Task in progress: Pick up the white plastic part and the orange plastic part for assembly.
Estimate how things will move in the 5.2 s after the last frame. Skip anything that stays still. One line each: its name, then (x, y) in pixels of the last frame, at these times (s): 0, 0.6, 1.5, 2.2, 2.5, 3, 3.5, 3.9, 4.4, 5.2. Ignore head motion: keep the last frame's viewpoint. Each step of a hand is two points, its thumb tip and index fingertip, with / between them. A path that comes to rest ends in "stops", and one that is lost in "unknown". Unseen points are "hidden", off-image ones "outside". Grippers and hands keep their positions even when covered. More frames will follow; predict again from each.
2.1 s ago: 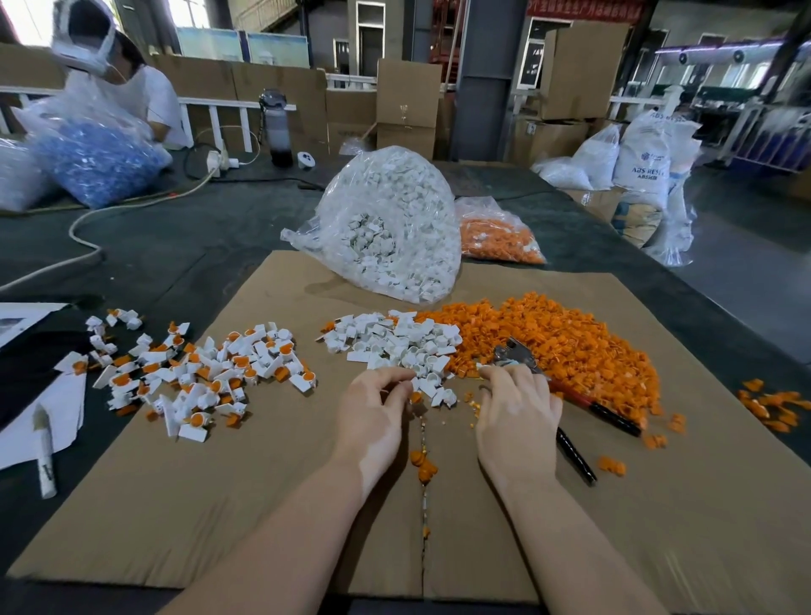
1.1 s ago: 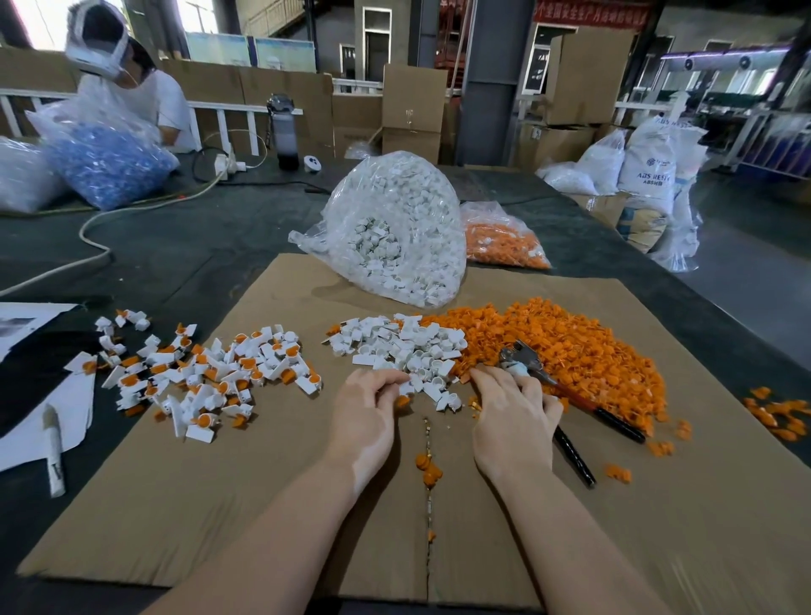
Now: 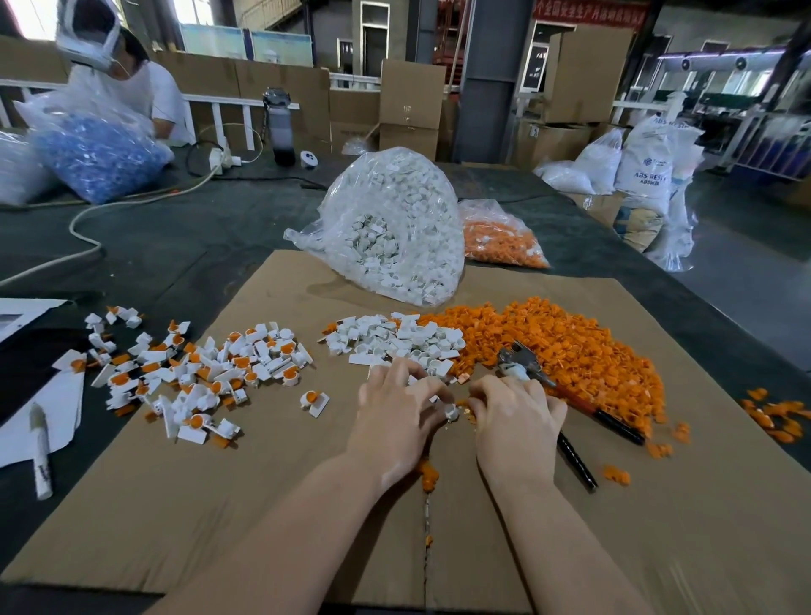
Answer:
orange plastic part: hidden (458, 395) (443, 398) (439, 401) (436, 400) (437, 401) (453, 385) (456, 385) (437, 396) (436, 398)
left hand: (452, 397)/(452, 388) (451, 402)/(453, 391) (434, 393)/(431, 397) (430, 392)/(430, 395) (425, 386)/(429, 388) (428, 389)/(430, 389) (438, 395)/(450, 374) (441, 395)/(454, 373) (428, 388)/(433, 383) (425, 387)/(433, 384)
right hand: (479, 394)/(475, 393) (473, 402)/(465, 386) (451, 398)/(446, 399) (437, 408)/(452, 418) (433, 410)/(438, 387) (435, 407)/(441, 399) (461, 384)/(455, 389) (461, 383)/(456, 390) (443, 399)/(452, 413) (440, 405)/(435, 376)

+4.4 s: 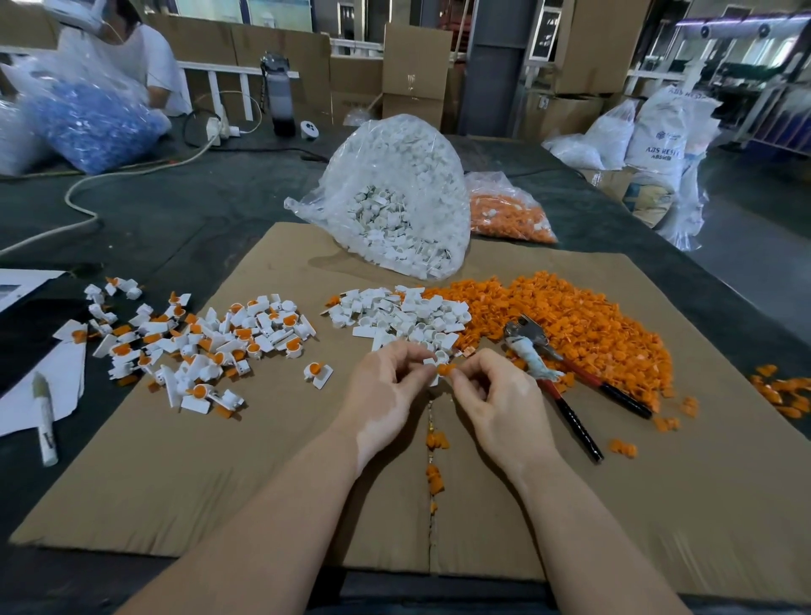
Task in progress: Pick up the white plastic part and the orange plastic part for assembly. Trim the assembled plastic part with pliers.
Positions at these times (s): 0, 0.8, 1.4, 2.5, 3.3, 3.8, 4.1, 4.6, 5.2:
pliers with red and black handles: (555, 369) (555, 369) (555, 369) (465, 379) (457, 384) (527, 372) (536, 371) stops
white plastic part: (432, 370) (434, 370) (430, 368) (407, 347) (406, 346) (426, 361) (433, 368) (421, 364) (327, 352)
orange plastic part: (444, 369) (442, 370) (440, 374) hidden hidden (424, 364) (430, 372) (421, 369) (330, 355)
left hand: (434, 361)/(439, 356) (431, 359)/(439, 357) (435, 365)/(435, 361) (416, 350)/(413, 343) (413, 344)/(413, 340) (417, 344)/(432, 339) (420, 350)/(437, 346) (412, 346)/(423, 340) (313, 331)/(319, 322)
right hand: (449, 372)/(459, 386) (446, 378)/(442, 348) (447, 374)/(447, 352) (453, 384)/(476, 414) (442, 386)/(462, 395) (498, 377)/(545, 362) (451, 376)/(438, 349) (461, 371)/(452, 355) (459, 372)/(443, 353)

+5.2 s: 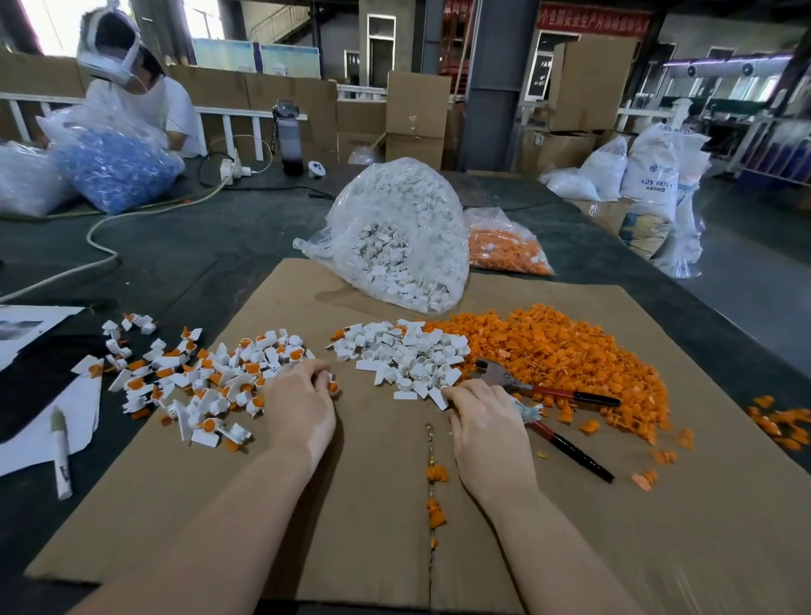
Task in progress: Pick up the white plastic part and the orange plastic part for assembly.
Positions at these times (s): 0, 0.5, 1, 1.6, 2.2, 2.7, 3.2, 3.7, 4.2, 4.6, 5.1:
pliers with red and black handles: (532, 404) (532, 404) (532, 404) (515, 394) (518, 395) (556, 394) (572, 410) stops
white plastic part: hidden (419, 391) (422, 400) (421, 397) (422, 399) (423, 399) (423, 400) (423, 394) (422, 398) (423, 401) (430, 404)
left hand: (318, 365)/(324, 356) (422, 384)/(422, 371) (424, 399)/(423, 395) (419, 395)/(417, 402) (421, 393)/(417, 401) (420, 394)/(418, 401) (421, 391)/(419, 396) (420, 387)/(419, 395) (420, 389)/(419, 395) (422, 391)/(421, 395) (432, 401)/(430, 406)
right hand: (458, 404)/(442, 386) (453, 418)/(446, 415) (454, 414)/(444, 406) (512, 397)/(512, 386) (508, 395)/(512, 383) (555, 408)/(552, 408) (514, 379)/(499, 344) (492, 356)/(460, 318) (504, 381)/(453, 357) (476, 388)/(470, 382) (466, 410)/(458, 396)

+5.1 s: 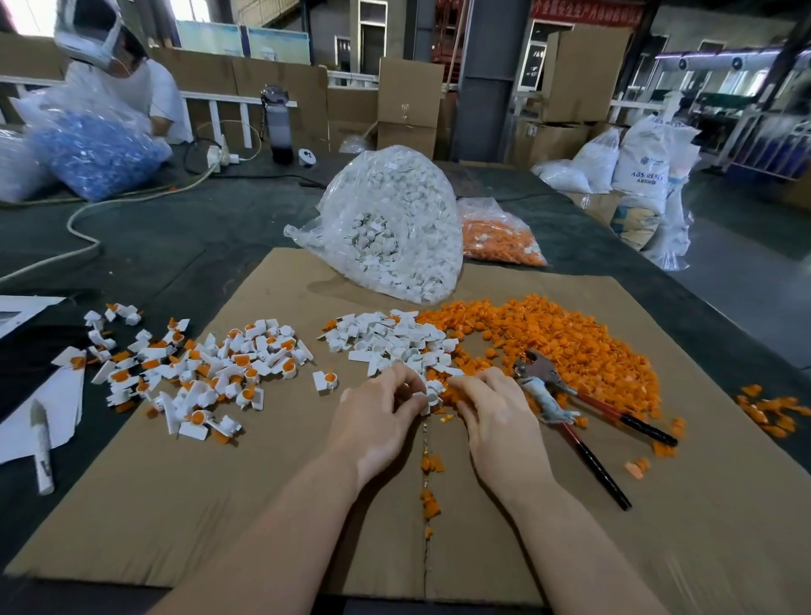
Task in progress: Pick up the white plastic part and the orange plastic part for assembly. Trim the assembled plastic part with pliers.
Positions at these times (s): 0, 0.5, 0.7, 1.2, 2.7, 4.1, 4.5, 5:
pliers with red and black handles: (568, 406) (568, 406) (568, 406) (568, 406) (476, 388) (457, 411) (457, 409) (551, 393)
white plastic part: (424, 394) (428, 402) (429, 401) (425, 399) (413, 376) (407, 375) (406, 375) (417, 386)
orange plastic part: (451, 394) (439, 400) (436, 398) (432, 398) (422, 377) hidden hidden (419, 391)
left hand: (426, 391)/(425, 397) (430, 396)/(428, 398) (427, 396)/(427, 397) (423, 387)/(426, 391) (421, 381)/(416, 376) (414, 376)/(413, 372) (411, 375)/(413, 371) (407, 372)/(424, 371)
right hand: (461, 400)/(453, 386) (446, 396)/(440, 394) (438, 399)/(448, 407) (429, 409)/(439, 407) (468, 384)/(477, 402) (429, 408)/(449, 419) (429, 404)/(458, 413) (520, 392)/(563, 377)

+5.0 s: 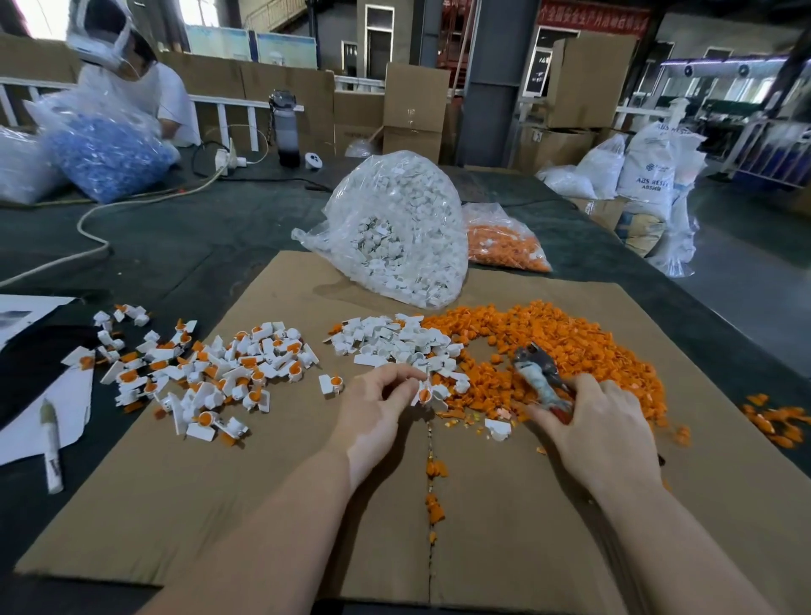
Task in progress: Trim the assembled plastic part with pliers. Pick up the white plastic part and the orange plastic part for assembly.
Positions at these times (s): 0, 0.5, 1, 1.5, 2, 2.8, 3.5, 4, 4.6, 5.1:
pliers with red and black handles: (558, 401) (574, 412) stops
white plastic part: (423, 391) (425, 398) (430, 408) (411, 403) (349, 405) (250, 408) stops
orange plastic part: (424, 396) (425, 402) (426, 418) (410, 410) (345, 406) (242, 401) stops
left hand: (413, 376)/(429, 376) (420, 381)/(427, 382) (427, 391)/(436, 389) (404, 377)/(414, 383) (312, 355)/(319, 349) (434, 387)/(432, 396) (434, 389)/(434, 397) (441, 398)/(439, 404) (444, 403)/(444, 411) (435, 393)/(444, 387)
right hand: (525, 398)/(568, 384) (507, 407)/(517, 391) (475, 426)/(469, 414) (487, 433)/(495, 426) (480, 410)/(479, 408) (480, 412)/(471, 400) (460, 404)/(455, 399) (450, 416)/(468, 429) (450, 419)/(463, 433) (448, 414)/(439, 386)

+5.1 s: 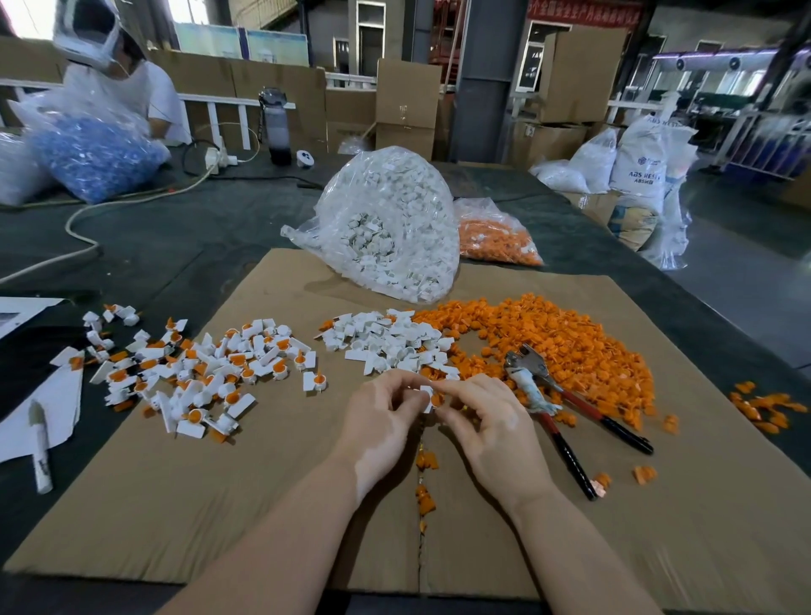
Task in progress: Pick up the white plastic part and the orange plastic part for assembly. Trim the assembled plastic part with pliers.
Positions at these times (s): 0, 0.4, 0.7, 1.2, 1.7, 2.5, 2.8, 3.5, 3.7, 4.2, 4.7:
pliers with red and black handles: (551, 398) (551, 398) (551, 398) (547, 397) (459, 406) (442, 408) (468, 399) (550, 398) stops
white plastic part: (427, 397) (426, 393) (423, 386) (418, 381) (405, 368) (398, 371) (402, 371) (425, 395) (421, 404) (427, 389) (423, 385)
left hand: (425, 386)/(434, 380) (432, 388)/(432, 382) (426, 386)/(426, 381) (419, 378)/(419, 374) (409, 368)/(409, 364) (403, 368)/(405, 363) (406, 366)/(406, 364) (420, 376)/(432, 370) (422, 378)/(429, 375) (437, 405)/(438, 374) (433, 394)/(433, 370)
right hand: (438, 406)/(429, 380) (438, 409)/(432, 387) (498, 382)/(527, 351) (531, 394)/(571, 393) (445, 400)/(466, 433) (431, 418)/(448, 420) (450, 409)/(470, 395) (458, 402)/(454, 375) (430, 406)/(427, 393) (446, 398)/(441, 395) (441, 399)/(443, 395)

